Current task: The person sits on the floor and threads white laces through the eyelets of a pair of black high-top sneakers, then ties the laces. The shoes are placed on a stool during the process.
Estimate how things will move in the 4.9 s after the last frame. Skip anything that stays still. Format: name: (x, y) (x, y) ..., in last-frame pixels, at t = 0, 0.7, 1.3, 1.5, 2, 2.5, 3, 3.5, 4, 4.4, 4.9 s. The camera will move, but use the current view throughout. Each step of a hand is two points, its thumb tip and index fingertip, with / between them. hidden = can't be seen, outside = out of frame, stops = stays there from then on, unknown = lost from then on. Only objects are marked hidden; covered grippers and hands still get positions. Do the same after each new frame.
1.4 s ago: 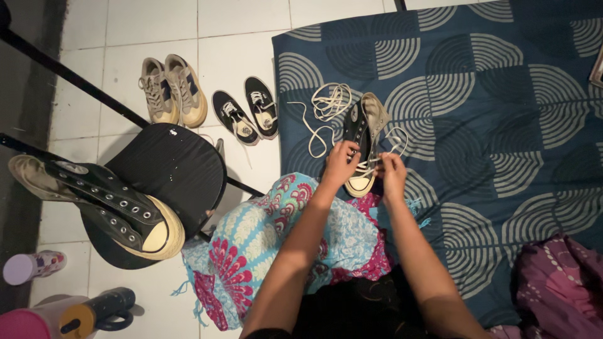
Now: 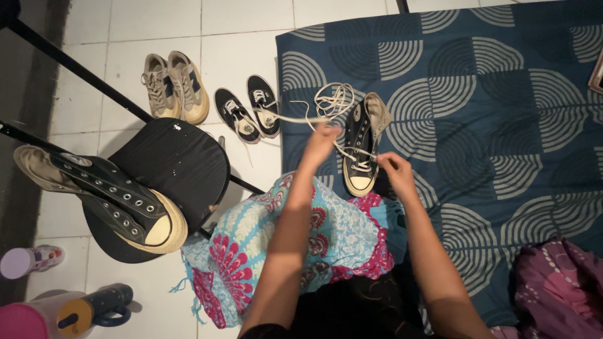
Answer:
white shoelace: (347, 149) (359, 158) (359, 151) (357, 149) (341, 152) (353, 163) (356, 156) (357, 161) (355, 159) stops
left hand: (338, 129)/(332, 119) (361, 161)/(358, 158) (365, 147)/(372, 147) (347, 136)/(354, 134) (255, 112)/(259, 103) (337, 141)/(344, 143) (353, 150)/(361, 151) (352, 153)/(351, 156) (354, 157)/(348, 157) (349, 147)/(344, 150) (354, 148)/(348, 152)
right hand: (380, 159)/(377, 160) (372, 157)/(370, 159) (372, 152)/(369, 155) (372, 155)/(370, 158) (383, 166)/(386, 169) (374, 160)/(374, 156) (366, 157)/(365, 145) (376, 153)/(378, 153) (364, 160)/(363, 155) (365, 159)/(362, 155) (360, 155)/(362, 153)

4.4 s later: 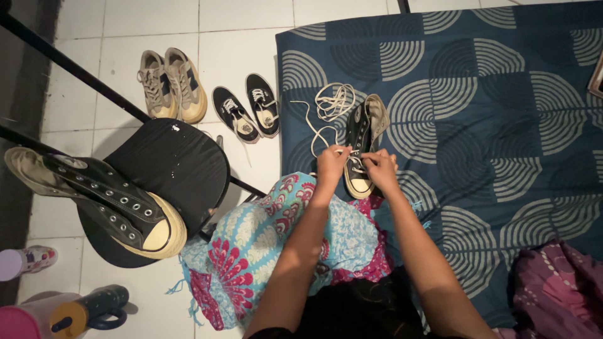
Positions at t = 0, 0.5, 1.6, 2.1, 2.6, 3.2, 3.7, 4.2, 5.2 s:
white shoelace: (353, 158) (355, 158) (362, 154) (365, 150) (360, 160) (370, 150) (360, 161) (365, 155) (361, 159)
left hand: (350, 148)/(345, 152) (355, 150)/(349, 153) (360, 149)/(351, 144) (361, 154)/(349, 145) (351, 152)/(354, 145) (356, 154)/(364, 144) (346, 145)/(350, 137) (358, 155)/(354, 139) (354, 153)/(356, 152)
right hand: (365, 160)/(363, 157) (361, 156)/(363, 155) (373, 152)/(374, 149) (433, 133)/(437, 135) (364, 159)/(364, 150) (420, 135)/(423, 135) (366, 156)/(367, 151) (378, 149)/(379, 150) (365, 157)/(367, 150)

